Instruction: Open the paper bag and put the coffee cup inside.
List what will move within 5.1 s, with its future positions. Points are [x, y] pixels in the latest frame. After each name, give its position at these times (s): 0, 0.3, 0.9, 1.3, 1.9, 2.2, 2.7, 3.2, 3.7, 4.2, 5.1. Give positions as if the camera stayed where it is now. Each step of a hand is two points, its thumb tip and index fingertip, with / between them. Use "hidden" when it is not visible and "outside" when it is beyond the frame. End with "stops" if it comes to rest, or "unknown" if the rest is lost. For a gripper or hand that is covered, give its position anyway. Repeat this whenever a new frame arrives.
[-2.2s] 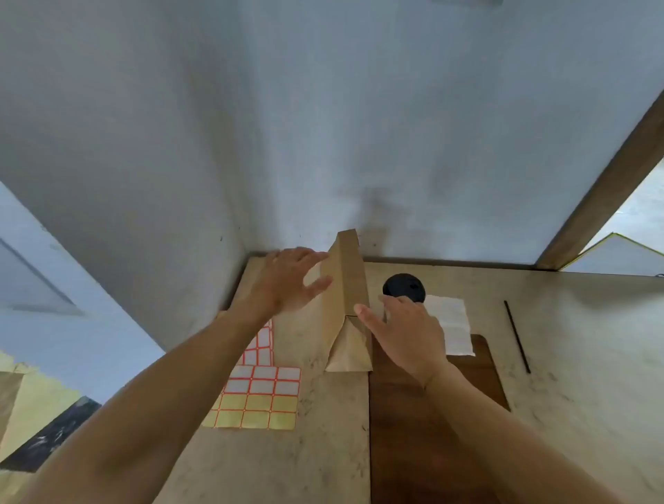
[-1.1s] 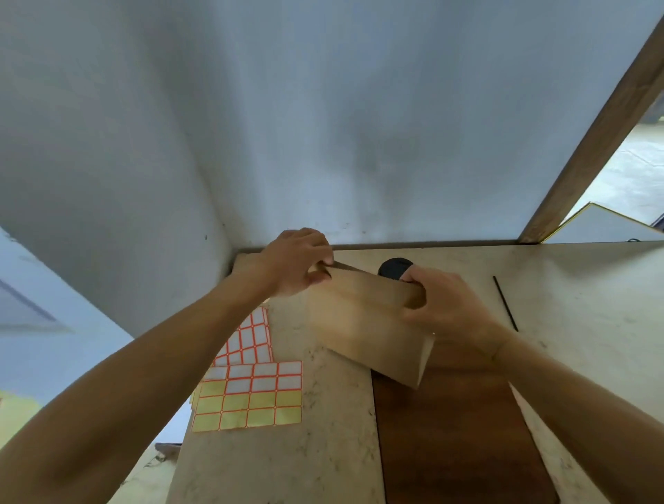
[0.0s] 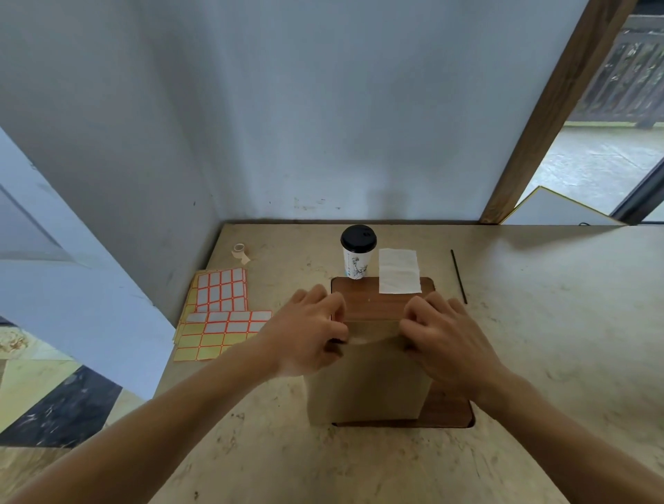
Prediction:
brown paper bag: [368, 374] [367, 375] [374, 351] [374, 350] [376, 346] [378, 344] [376, 340] [380, 330] [385, 322] [389, 326] [383, 322]
white coffee cup with black lid: [358, 251] [358, 251] [358, 251] [358, 251] [358, 251] [358, 251] [358, 251] [358, 251] [358, 251] [354, 252] [394, 227]
left hand: [346, 356]/[344, 341] [368, 323]/[355, 350] [338, 320]/[352, 297] [336, 329]/[359, 296] [334, 373]/[366, 297] [340, 371]/[370, 295] [340, 364]/[364, 293] [345, 360]/[361, 289] [348, 353]/[368, 281] [340, 345]/[367, 279] [346, 356]/[366, 276]
right hand: [408, 354]/[409, 341] [410, 359]/[399, 342] [404, 371]/[433, 375] [371, 341]/[371, 322] [389, 379]/[374, 296] [381, 388]/[371, 299] [383, 376]/[366, 303] [382, 335]/[365, 283] [373, 216]/[374, 204] [350, 265]/[342, 224] [390, 248]/[383, 190]

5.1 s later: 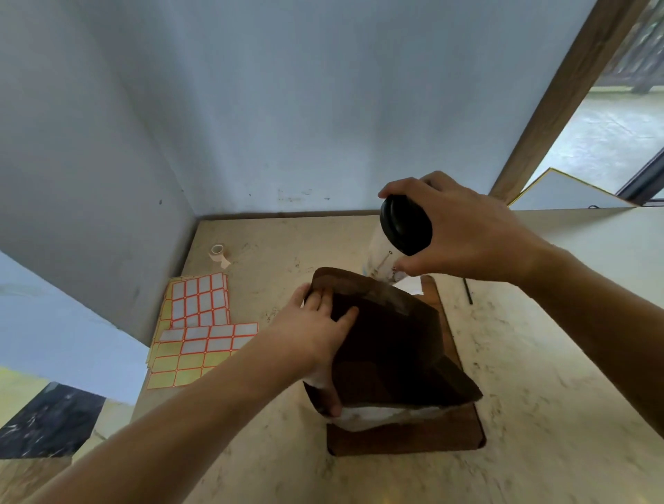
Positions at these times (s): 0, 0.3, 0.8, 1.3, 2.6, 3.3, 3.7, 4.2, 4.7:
brown paper bag: [386, 353] [380, 369] [371, 368] [378, 371] [372, 357] [376, 362] [383, 373] [391, 374] [387, 350]
white coffee cup with black lid: [397, 239] [408, 285] [385, 352] [377, 368] hidden hidden [354, 371] stops
left hand: [344, 401]/[364, 296] [340, 403]/[361, 295] [343, 405]/[364, 295] [344, 405]/[365, 288] [325, 395]/[373, 297] [328, 397]/[371, 297] [340, 395]/[372, 296] [345, 392]/[368, 298] [352, 395]/[372, 297]
right hand: [396, 274]/[385, 198] [401, 333]/[386, 231] [385, 401]/[360, 312] [378, 395]/[358, 326] [329, 382]/[306, 345] [355, 392]/[327, 340] [402, 383]/[375, 308] [412, 338]/[408, 298] [410, 255]/[414, 241]

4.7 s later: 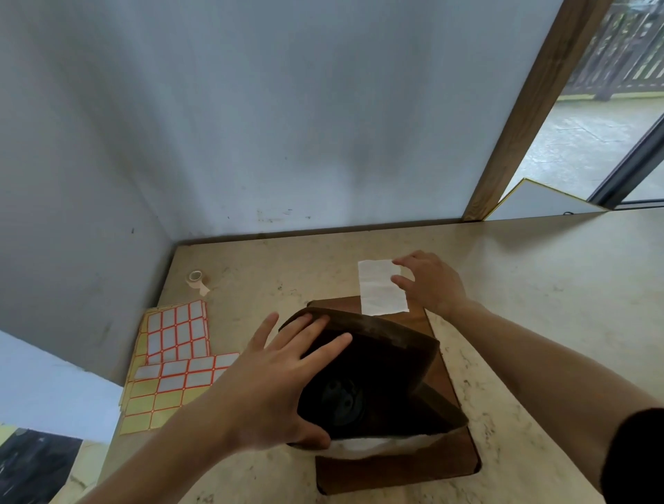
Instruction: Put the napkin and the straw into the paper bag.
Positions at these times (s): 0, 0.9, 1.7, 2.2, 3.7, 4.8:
brown paper bag: [368, 387] [363, 373] [363, 381] [365, 411] [351, 433] [351, 433]
white paper napkin: [382, 287] [379, 286] [387, 283] [379, 288] [346, 367] [352, 361]
left hand: [334, 437]/[350, 329] [330, 428]/[337, 337] [330, 438]/[347, 332] [340, 414]/[353, 327] [325, 316]/[328, 320] [324, 343]/[322, 326]
right hand: [392, 275]/[395, 260] [390, 282]/[389, 280] [394, 271]/[397, 268] [395, 263]/[395, 263] [370, 326]/[363, 334] [386, 350]/[385, 321]

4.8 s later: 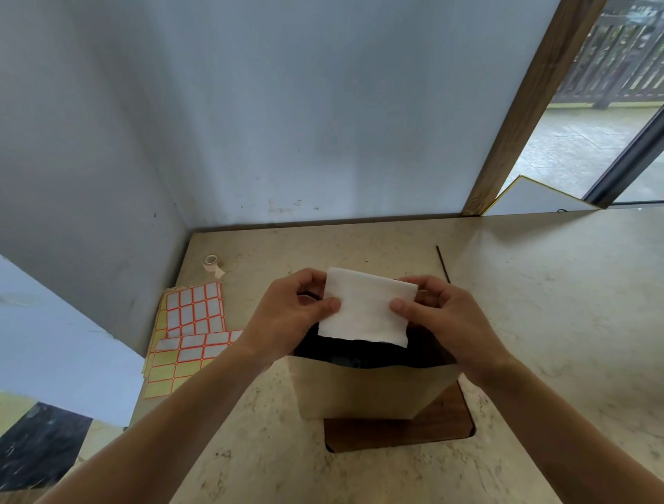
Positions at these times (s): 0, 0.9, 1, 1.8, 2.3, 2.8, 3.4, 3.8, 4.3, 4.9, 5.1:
brown paper bag: [365, 369] [373, 358] [370, 358] [369, 353] [367, 351] [370, 356] [379, 355] [393, 346] [387, 339] [381, 320] [378, 333]
white paper napkin: [366, 308] [392, 345] [390, 347] [393, 371] hidden hidden [382, 384] stops
thin black straw: [444, 266] [444, 266] [444, 266] [444, 266] [444, 266] [444, 266] [444, 266] [444, 266] [444, 266] [439, 262] [432, 261]
left hand: [340, 299]/[339, 284] [333, 398]/[349, 300] [336, 400]/[350, 298] [347, 399]/[362, 299] [344, 399]/[358, 298] [346, 399]/[361, 301] [342, 389]/[353, 298] [350, 388]/[361, 292] [356, 402]/[347, 317] [345, 347]/[344, 317] [328, 379]/[344, 321]
right hand: [395, 302]/[393, 282] [387, 319]/[389, 321] [387, 322]/[389, 322] [369, 327]/[383, 326] [364, 361]/[368, 348] [379, 350]/[375, 345] [420, 369]/[401, 330] [430, 338]/[418, 324] [456, 257]/[453, 258] [446, 282]/[449, 286] [431, 274]/[439, 281]

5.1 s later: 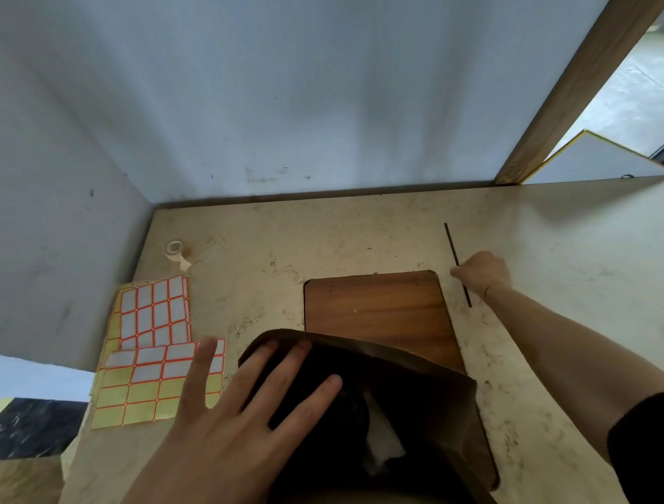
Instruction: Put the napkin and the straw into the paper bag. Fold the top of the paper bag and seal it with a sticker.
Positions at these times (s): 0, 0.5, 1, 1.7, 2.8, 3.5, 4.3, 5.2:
brown paper bag: [373, 421] [379, 463] [363, 459] [359, 450] [354, 454] [356, 460] outside [353, 481]
thin black straw: [458, 265] [438, 282] outside hidden hidden hidden hidden hidden
left hand: [297, 472]/[324, 380] outside/[340, 368] outside/[335, 343] [320, 502]/[340, 353] [318, 502]/[339, 359] [315, 491]/[337, 357] outside/[250, 437] [256, 484]/[259, 351]
right hand: [452, 269]/[463, 280] [447, 270]/[419, 268] outside/[352, 493] [360, 434]/[359, 422] [369, 452]/[337, 450] [368, 435]/[349, 406] outside/[466, 481] [433, 460]/[457, 352]

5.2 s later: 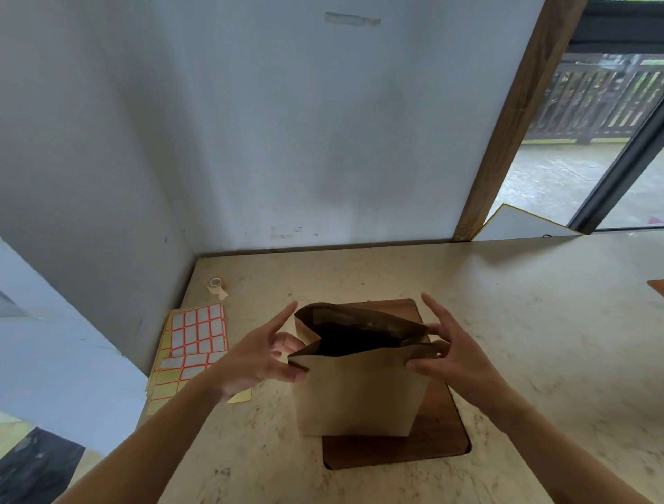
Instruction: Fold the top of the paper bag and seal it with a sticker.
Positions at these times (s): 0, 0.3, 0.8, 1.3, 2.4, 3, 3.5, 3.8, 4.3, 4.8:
brown paper bag: [361, 372] [359, 382] [356, 384] [352, 393] [357, 393] [346, 385] [340, 386] stops
half-used yellow sheet of red-bordered stickers: [178, 379] [178, 379] [178, 379] [178, 379] [178, 379] [178, 379] [189, 370] [178, 364] [97, 317] [123, 319]
left hand: [305, 377]/[303, 311] [306, 352]/[305, 338] [303, 341]/[313, 330] [340, 367]/[336, 357] [303, 362]/[306, 358] [169, 370]/[170, 355] [176, 368]/[171, 354] [172, 359]/[168, 358] [145, 298]/[150, 294] [177, 293]/[174, 285]
right hand: [407, 366]/[414, 302] [405, 351]/[406, 340] [400, 342]/[388, 329] [358, 370]/[356, 361] [376, 370]/[366, 359] [281, 345]/[278, 345] [261, 328]/[259, 329] [226, 327]/[225, 326] [172, 314]/[172, 314] [185, 292]/[181, 293]

